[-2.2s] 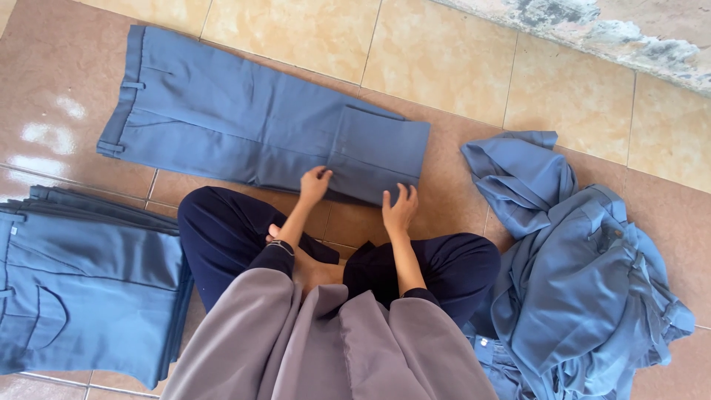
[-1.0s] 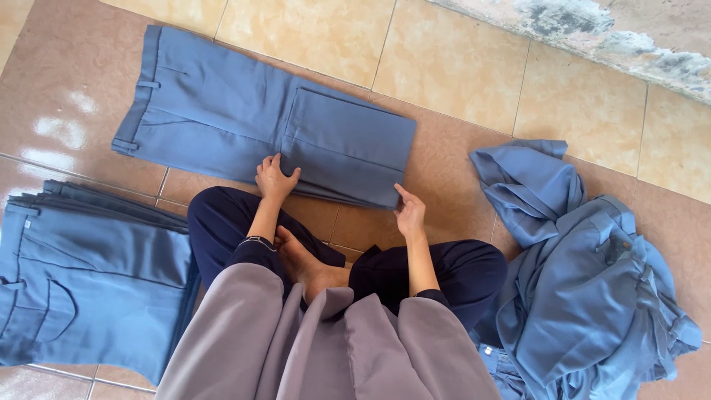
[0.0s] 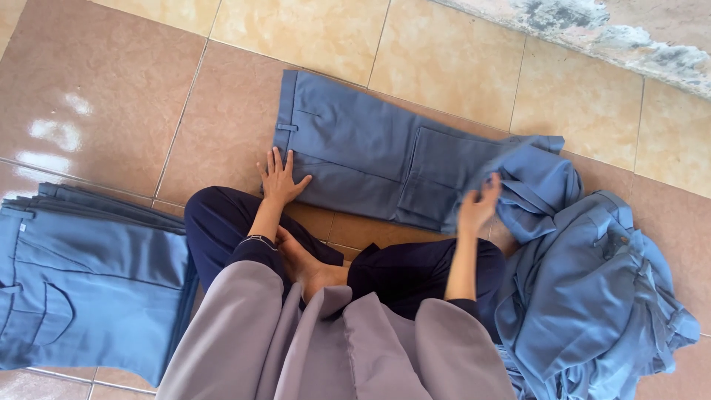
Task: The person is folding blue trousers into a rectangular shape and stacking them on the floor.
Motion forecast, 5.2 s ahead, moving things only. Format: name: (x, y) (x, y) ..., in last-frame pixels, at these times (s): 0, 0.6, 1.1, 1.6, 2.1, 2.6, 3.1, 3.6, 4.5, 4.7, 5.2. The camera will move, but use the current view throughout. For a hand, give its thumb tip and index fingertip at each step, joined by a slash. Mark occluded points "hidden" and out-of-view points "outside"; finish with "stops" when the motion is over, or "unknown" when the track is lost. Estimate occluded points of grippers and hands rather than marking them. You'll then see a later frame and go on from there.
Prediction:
blue trousers: (383, 156) (374, 153) (358, 150) (357, 150) (336, 146) (335, 143) (360, 150) (358, 155) (368, 144) stops
left hand: (311, 176)/(290, 151) (311, 176)/(290, 151) (354, 180)/(349, 179) (356, 183)/(351, 180) (266, 156)/(261, 153) (343, 224)/(339, 190) (328, 185)/(329, 178) (363, 240)/(357, 210) (320, 173)/(310, 167) (310, 177)/(293, 166) (316, 180)/(304, 167)
right hand: (472, 193)/(492, 170) (402, 207)/(412, 199) (379, 198)/(374, 193) (369, 203)/(380, 184) (394, 200)/(403, 178) (388, 205)/(381, 189) (358, 215)/(368, 217) (410, 202)/(425, 194) (388, 202)/(407, 194) (386, 207)/(396, 209) (393, 196)/(405, 191)

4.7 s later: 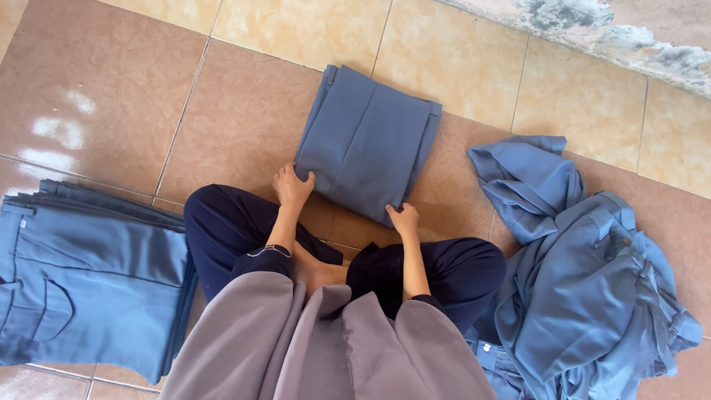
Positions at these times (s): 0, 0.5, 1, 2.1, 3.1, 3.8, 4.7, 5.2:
blue trousers: (368, 144) (371, 143) (372, 144) (371, 148) (373, 150) (375, 152) (394, 154) (391, 151)
left hand: (311, 175)/(294, 164) (318, 179)/(306, 165) (319, 177)/(315, 167) (328, 185)/(311, 189) (321, 183)/(306, 180) (355, 227)/(361, 183) (398, 213)/(397, 205) (356, 198)/(348, 209)
right hand: (387, 207)/(397, 208) (394, 195)/(407, 191) (384, 195)/(392, 195) (394, 200)/(405, 202) (404, 198)/(416, 200) (405, 193)/(423, 183) (320, 215)/(331, 192) (419, 189)/(422, 184)

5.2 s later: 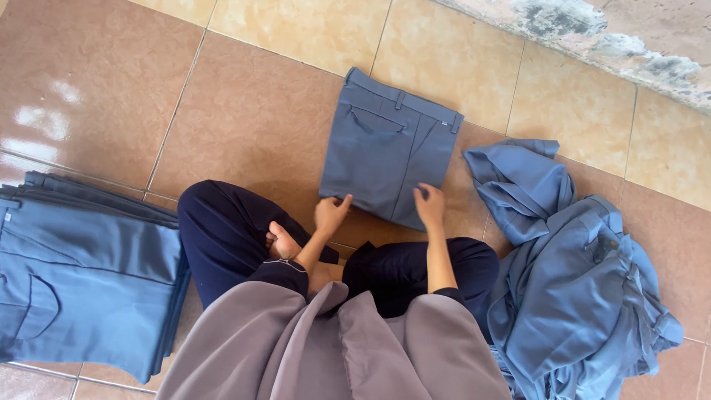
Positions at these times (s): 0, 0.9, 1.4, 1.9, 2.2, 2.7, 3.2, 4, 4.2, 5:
blue trousers: (389, 150) (377, 144) (372, 144) (373, 146) (374, 146) (375, 146) (375, 147) (371, 147) (372, 155) (369, 168)
left hand: (353, 197)/(344, 208) (316, 184)/(308, 176) (315, 170)/(307, 169) (330, 188)/(318, 186) (329, 182)/(322, 182) (325, 182)/(312, 184) (323, 172)/(308, 180) (314, 179)/(298, 171) (315, 182)/(303, 173) (321, 176)/(309, 175)
right hand: (416, 189)/(419, 184) (401, 194)/(414, 180) (402, 193)/(414, 189) (399, 198)/(409, 201) (402, 195)/(413, 193) (403, 197)/(416, 204) (408, 195)/(415, 203) (408, 195)/(420, 194) (401, 204)/(407, 199) (403, 182)/(413, 192)

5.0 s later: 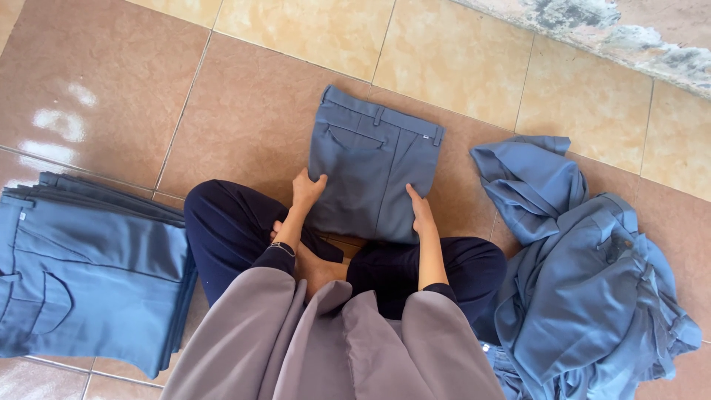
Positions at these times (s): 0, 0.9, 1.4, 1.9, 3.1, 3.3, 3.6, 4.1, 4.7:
blue trousers: (372, 167) (364, 173) (276, 184) (94, 302) (96, 335) (92, 339) (97, 338) (106, 328) (81, 347)
left hand: (325, 176)/(313, 175) (309, 159)/(307, 177) (193, 192)/(206, 217) (4, 376)/(51, 382) (114, 386)/(116, 391) outside/(107, 399) outside/(60, 390) (39, 372)/(40, 380) (114, 339)/(70, 352)
right hand: (406, 181)/(417, 191) (411, 173)/(422, 179) (326, 159)/(358, 158) (152, 244)/(168, 206) (164, 279)/(164, 263) (171, 277)/(175, 265) (163, 282)/(174, 262) (163, 277)/(161, 259) (104, 325)/(87, 293)

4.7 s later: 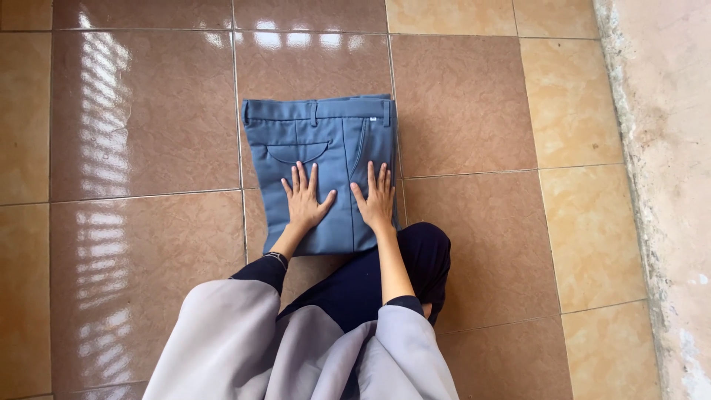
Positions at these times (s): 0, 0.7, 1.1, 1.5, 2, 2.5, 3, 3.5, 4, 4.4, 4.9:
left hand: (336, 193)/(316, 164) (342, 192)/(321, 168) (389, 209)/(382, 179) (470, 266)/(478, 237) (529, 356)/(551, 334) outside outside outside outside outside outside
right hand: (352, 185)/(370, 163) (356, 190)/(374, 167) (403, 206)/(423, 187) (490, 267)/(517, 258) (548, 374)/(579, 382) outside outside outside outside outside outside

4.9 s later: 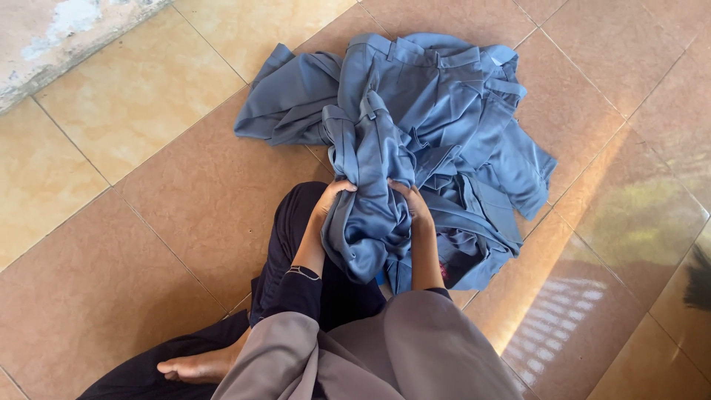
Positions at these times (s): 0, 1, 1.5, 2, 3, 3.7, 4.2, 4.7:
blue trousers: (369, 189) (204, 205) (140, 271) (163, 258) (209, 215) (211, 220) (190, 260) (221, 244)
left hand: (352, 186)/(354, 171) (192, 235)/(195, 208) (120, 304)/(80, 326) (203, 285)/(167, 287) (211, 267)/(213, 263) (193, 262)/(180, 264) (117, 326)/(98, 362) (157, 317)/(147, 310)
right hand: (379, 170)/(396, 173) (220, 206)/(240, 168) (162, 263)/(172, 214) (240, 253)/(235, 222) (209, 295)/(193, 289) (220, 310)/(216, 294) (223, 245)/(186, 231) (259, 255)/(261, 230)

